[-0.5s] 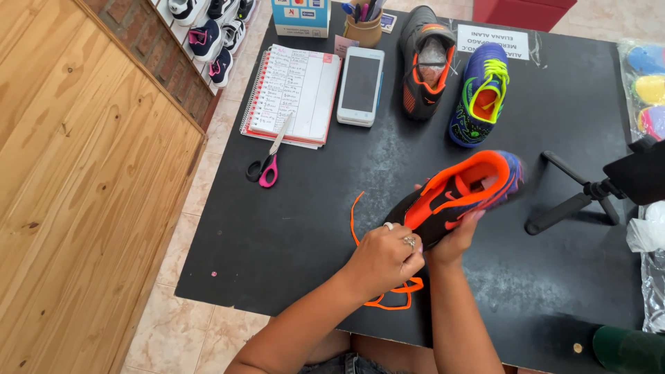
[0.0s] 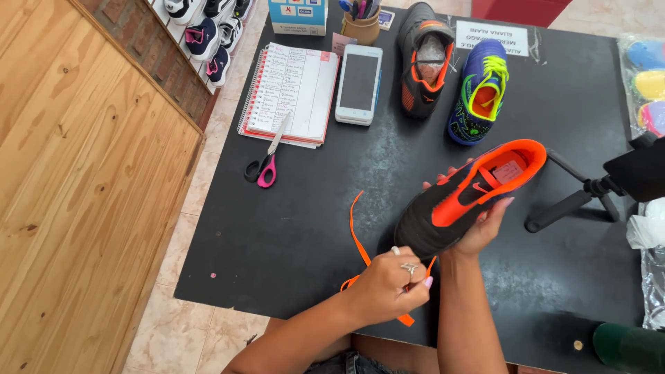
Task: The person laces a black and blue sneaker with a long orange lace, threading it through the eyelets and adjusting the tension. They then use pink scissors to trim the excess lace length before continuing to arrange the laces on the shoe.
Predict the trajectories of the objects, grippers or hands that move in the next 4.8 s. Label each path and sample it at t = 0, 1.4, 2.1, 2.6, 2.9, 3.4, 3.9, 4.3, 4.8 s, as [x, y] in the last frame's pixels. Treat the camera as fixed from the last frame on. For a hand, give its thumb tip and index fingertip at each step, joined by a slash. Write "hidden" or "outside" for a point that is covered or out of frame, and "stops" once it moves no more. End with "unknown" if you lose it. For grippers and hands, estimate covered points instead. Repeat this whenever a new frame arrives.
black, blue and orange sneaker: [468, 199] [386, 246] [386, 261] [386, 261] [393, 269] [384, 269] [369, 260] [370, 263] [368, 242]
orange shoelace: [369, 268] [321, 271] [307, 269] [349, 233] [365, 243] [361, 247] [346, 242] [350, 237] [349, 230]
left hand: [427, 277]/[399, 285] [313, 270]/[309, 280] [289, 262]/[306, 261] [348, 215]/[355, 207] [356, 227]/[355, 234] [352, 235]/[354, 229] [332, 225]/[329, 210] [341, 241]/[339, 242] [339, 255]/[340, 243]
right hand: [514, 199]/[469, 164] [378, 254]/[382, 212] [400, 238]/[388, 222] [373, 248]/[369, 233] [374, 253]/[383, 237] [379, 253]/[367, 228] [368, 257]/[367, 250] [356, 229]/[367, 228] [346, 259]/[367, 256]

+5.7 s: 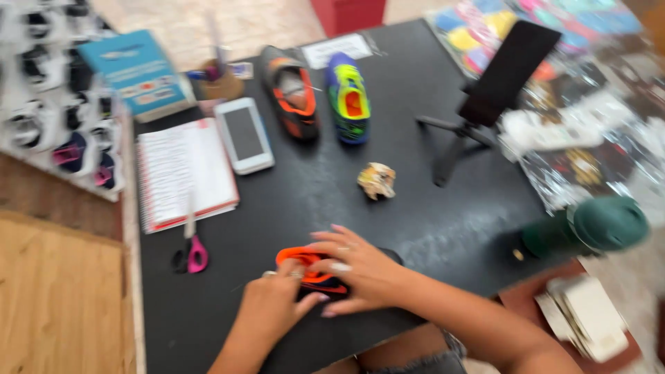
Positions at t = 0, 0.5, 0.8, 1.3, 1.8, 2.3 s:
black, blue and orange sneaker: [330, 274] [333, 271] [407, 196] [414, 133] [412, 180] [397, 124]
crumpled paper ball: [376, 181] [376, 181] [376, 181] [375, 181] [345, 149] [368, 143]
left hand: [321, 297]/[307, 266] [299, 284]/[296, 264] [295, 252]/[299, 243] [379, 203]/[384, 175] [344, 166]/[351, 147] [369, 162]/[373, 149]
right hand: [324, 315]/[309, 268] [370, 302]/[361, 245] [406, 252]/[440, 205] [400, 183]/[446, 139] [409, 227]/[442, 181] [386, 167]/[419, 130]

